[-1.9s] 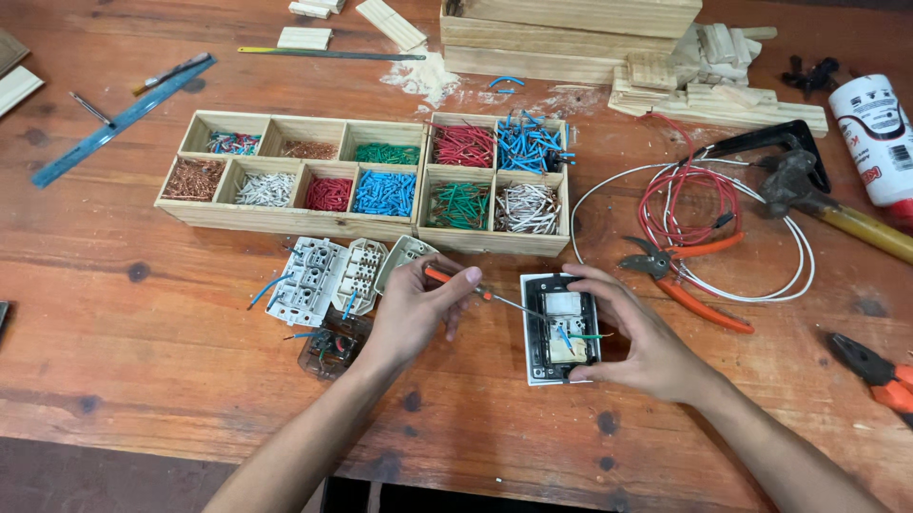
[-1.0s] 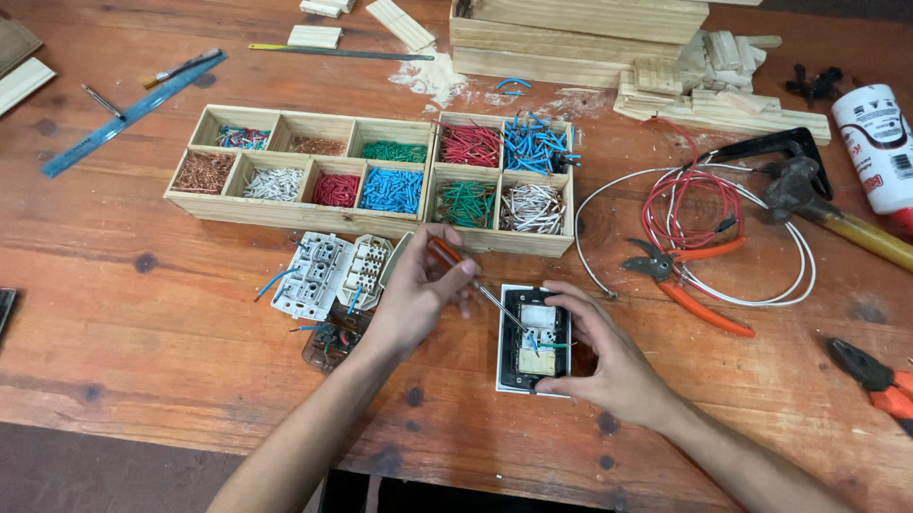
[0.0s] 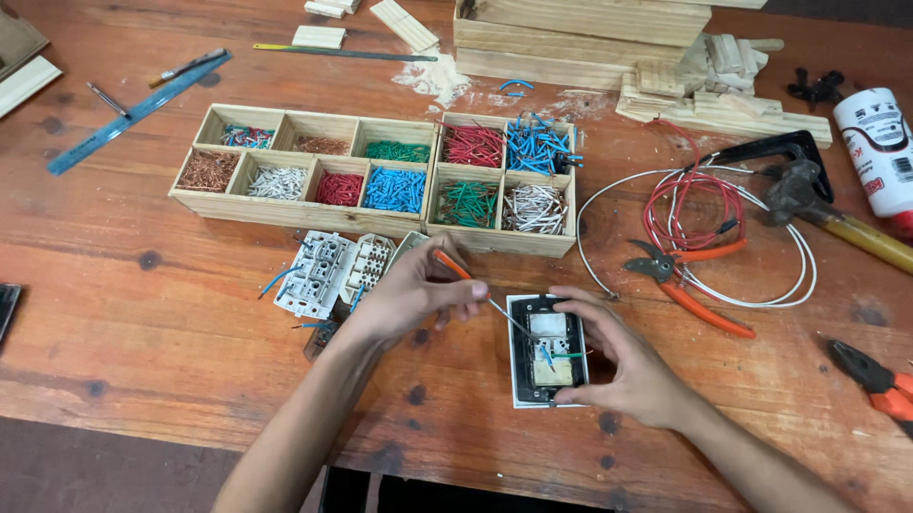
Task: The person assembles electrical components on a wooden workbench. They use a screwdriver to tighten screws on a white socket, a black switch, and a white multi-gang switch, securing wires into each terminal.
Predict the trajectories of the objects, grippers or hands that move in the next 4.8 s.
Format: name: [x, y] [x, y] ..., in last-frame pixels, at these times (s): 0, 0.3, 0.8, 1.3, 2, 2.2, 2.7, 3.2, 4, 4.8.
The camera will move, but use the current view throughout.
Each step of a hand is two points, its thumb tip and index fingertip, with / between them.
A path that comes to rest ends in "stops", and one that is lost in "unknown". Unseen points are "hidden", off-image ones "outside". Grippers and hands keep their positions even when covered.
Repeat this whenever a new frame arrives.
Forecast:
left hand: [486, 288]/[454, 279] [481, 306]/[482, 298] [473, 295]/[476, 291] [476, 291]/[468, 294] [466, 306]/[465, 287] [481, 300]/[469, 294] [481, 306]/[471, 293] [476, 312]/[470, 291] [470, 305]/[470, 293] [465, 310]/[472, 296]
right hand: [558, 402]/[556, 310] [563, 394]/[564, 299] [547, 403]/[545, 310] [546, 400]/[547, 310] [549, 392]/[556, 302] [546, 391]/[554, 298] [542, 393]/[551, 298] [539, 395]/[546, 301] [549, 397]/[552, 306] [550, 402]/[552, 309]

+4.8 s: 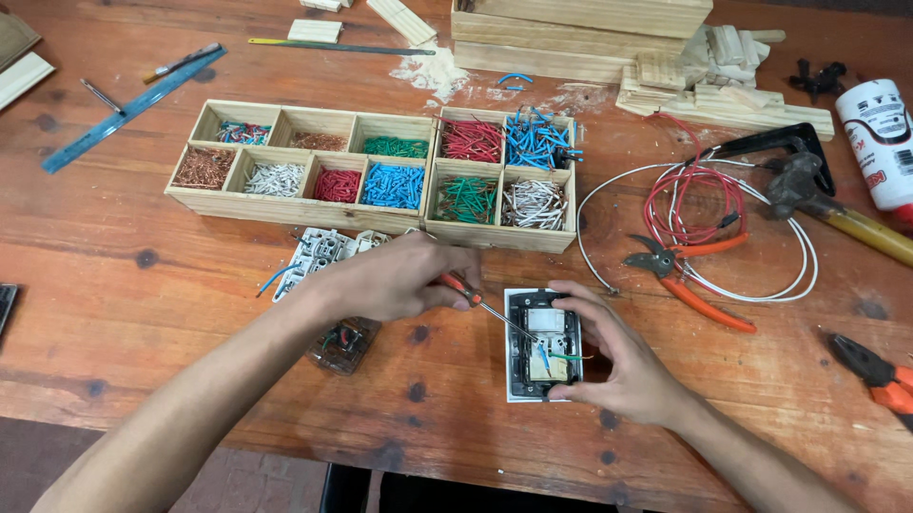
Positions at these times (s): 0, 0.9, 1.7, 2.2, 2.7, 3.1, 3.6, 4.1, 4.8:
orange-handled screwdriver: [478, 301] [474, 306] [478, 306] [476, 309] [475, 304] [477, 312] [473, 319] [467, 307] [480, 333]
short blue wire piece: [544, 358] [542, 360] [549, 352] [540, 365] [545, 355] [545, 362] [534, 370] [531, 344] [524, 348]
left hand: [465, 306]/[472, 292] [461, 318]/[470, 291] [471, 315]/[464, 300] [471, 307]/[469, 306] [468, 318]/[469, 297] [473, 312]/[464, 312] [471, 308]/[441, 316] [452, 300]/[440, 302] [464, 328]/[449, 328]
right hand: [551, 398]/[553, 305] [551, 399]/[551, 308] [557, 395]/[559, 301] [551, 405]/[549, 311] [556, 398]/[553, 305] [555, 403]/[550, 310] [546, 407]/[540, 316] [538, 378]/[538, 308] [533, 343]/[535, 338]

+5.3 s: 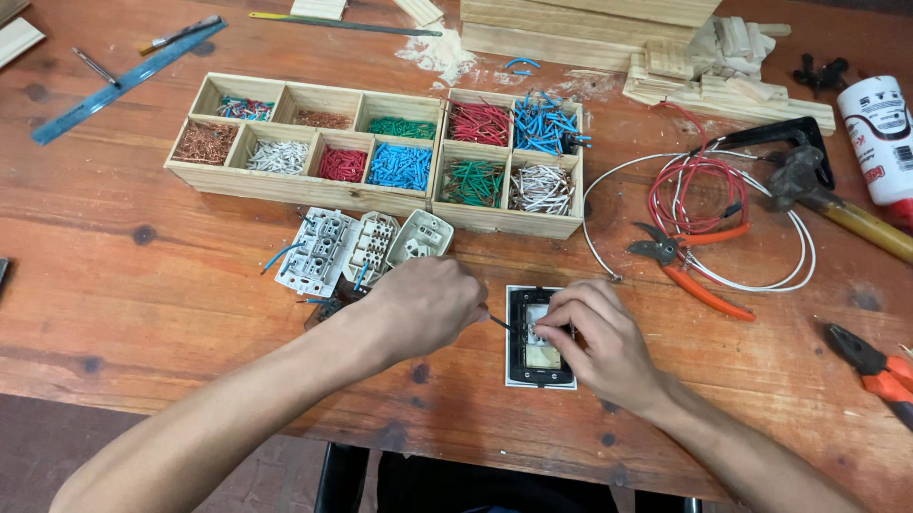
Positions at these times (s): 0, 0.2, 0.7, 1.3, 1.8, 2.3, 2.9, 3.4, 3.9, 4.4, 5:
orange-handled screwdriver: [492, 318] [494, 319] [499, 320] [490, 251] [479, 238] [474, 283] [476, 311] [490, 308] [506, 300] stops
black switch with white faceplate: [541, 336] [541, 336] [541, 336] [541, 336] [541, 336] [541, 336] [543, 333] [551, 317] [571, 305] stops
short blue wire piece: [535, 332] [535, 332] [561, 317] [569, 243] hidden hidden hidden hidden hidden hidden hidden
short green wire piece: [561, 332] [561, 332] [561, 332] [561, 332] [561, 332] [561, 332] [565, 335] [581, 323] [596, 315] stops
left hand: [473, 312]/[449, 313] [473, 312]/[453, 314] [470, 307]/[459, 317] [472, 253]/[460, 246] [463, 241]/[454, 237] [457, 286]/[454, 279] [466, 313]/[465, 303] [483, 312]/[483, 302] [492, 312]/[494, 289] [501, 300]/[502, 288] [499, 301]/[494, 282]
right hand: [540, 323]/[543, 323] [537, 320]/[544, 320] [566, 313]/[567, 311] [583, 252]/[582, 235] [555, 141]/[553, 132] [585, 348]/[583, 272] [549, 386]/[556, 285] [560, 366]/[566, 283] [576, 357]/[582, 268] stops

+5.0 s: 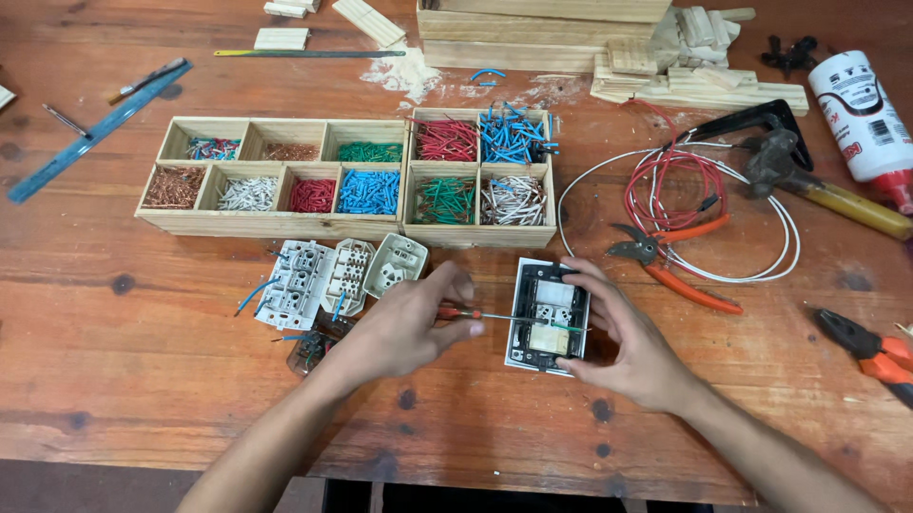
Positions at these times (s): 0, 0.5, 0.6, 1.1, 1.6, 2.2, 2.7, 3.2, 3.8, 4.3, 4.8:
black switch with white faceplate: [549, 318] [550, 318] [551, 316] [553, 316] [551, 321] [556, 317] [558, 318] [560, 316] [562, 314] [550, 322] [533, 334]
short green wire piece: [571, 328] [571, 323] [573, 321] [577, 324] [574, 331] [575, 332] [577, 336] [578, 336] [578, 336] [556, 338] [552, 337]
left hand: [473, 322]/[468, 303] [477, 311]/[474, 312] [476, 324]/[473, 304] [485, 309]/[462, 330] [485, 320]/[471, 308] [483, 316]/[479, 307] [482, 315]/[479, 302] [480, 320]/[483, 299] [485, 318]/[479, 307] [470, 301]/[445, 325] [471, 305]/[455, 320]
right hand: [559, 367]/[561, 278] [562, 367]/[561, 276] [562, 365]/[563, 276] [564, 369]/[565, 276] [565, 371]/[563, 278] [565, 368]/[567, 279] [569, 369]/[569, 279] [572, 368]/[574, 277] [575, 367]/[575, 274] [564, 367]/[560, 279] [548, 364]/[544, 296]

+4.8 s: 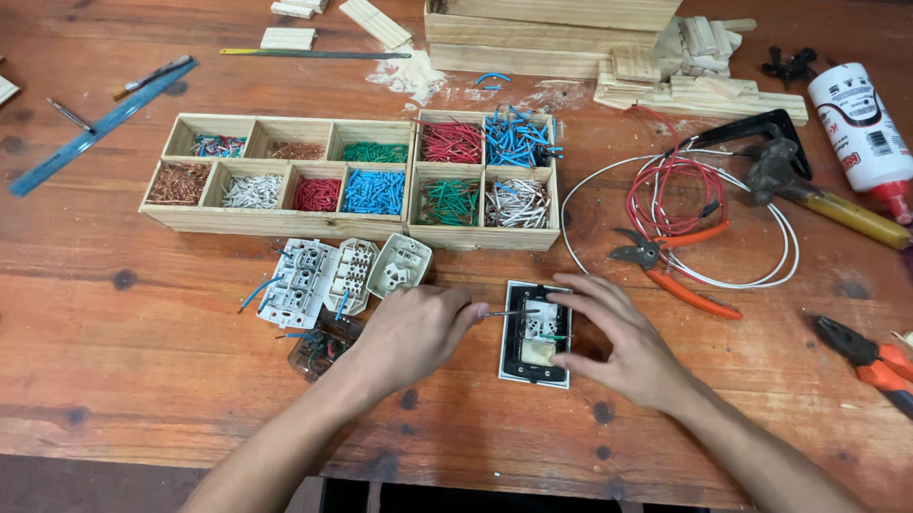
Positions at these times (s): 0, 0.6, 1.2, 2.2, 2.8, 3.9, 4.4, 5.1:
orange-handled screwdriver: [484, 313] [496, 321] [497, 318] [470, 284] [386, 301] [190, 255] [201, 235] [388, 292]
black switch with white faceplate: [536, 335] [536, 335] [536, 335] [528, 338] [452, 295] [438, 294] stops
white multi-gang switch: [298, 282] [298, 282] [298, 282] [298, 282] [298, 282] [298, 282] [291, 281] [502, 323]
short green wire piece: [555, 338] [560, 318] [503, 254] hidden hidden hidden hidden hidden
left hand: [476, 305]/[459, 319] [485, 318]/[464, 328] [492, 326]/[487, 319] [472, 305]/[467, 295] [395, 319]/[401, 300] [193, 278]/[202, 250] [203, 252]/[217, 234] [378, 323]/[386, 296]
right hand: [550, 365]/[548, 297] [551, 327]/[543, 319] [513, 261]/[502, 252] [542, 385]/[530, 298] [460, 333]/[465, 254] [310, 302]/[294, 243] [281, 316]/[272, 238] [515, 344]/[494, 279]

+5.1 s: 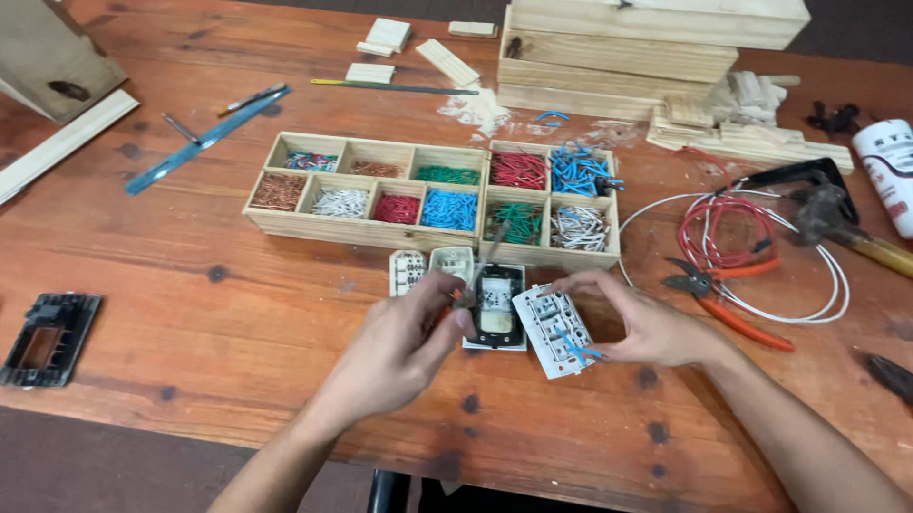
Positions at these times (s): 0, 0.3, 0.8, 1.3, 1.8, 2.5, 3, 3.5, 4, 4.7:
orange-handled screwdriver: [469, 289] [531, 346] [535, 354] [536, 354] [544, 356] [538, 356] [540, 353] [551, 313] [537, 306] [542, 301]
white multi-gang switch: [555, 331] [596, 334] [595, 333] [595, 335] [594, 336] [595, 336] [594, 337] [616, 324] [606, 310] [607, 306]
left hand: [461, 317]/[466, 293] [531, 358]/[515, 362] [539, 363]/[522, 370] [540, 363]/[521, 370] [542, 354]/[530, 389] [544, 362]/[520, 368] [541, 355]/[528, 385] [553, 326]/[547, 314] [536, 316]/[531, 301] [537, 311]/[531, 304]
right hand: [575, 349]/[556, 287] [623, 356]/[599, 296] [624, 353]/[586, 289] [623, 352]/[587, 290] [624, 351]/[584, 293] [622, 354]/[586, 293] [622, 355]/[586, 294] [633, 359]/[612, 283] [624, 347]/[613, 268] [626, 345]/[615, 269]

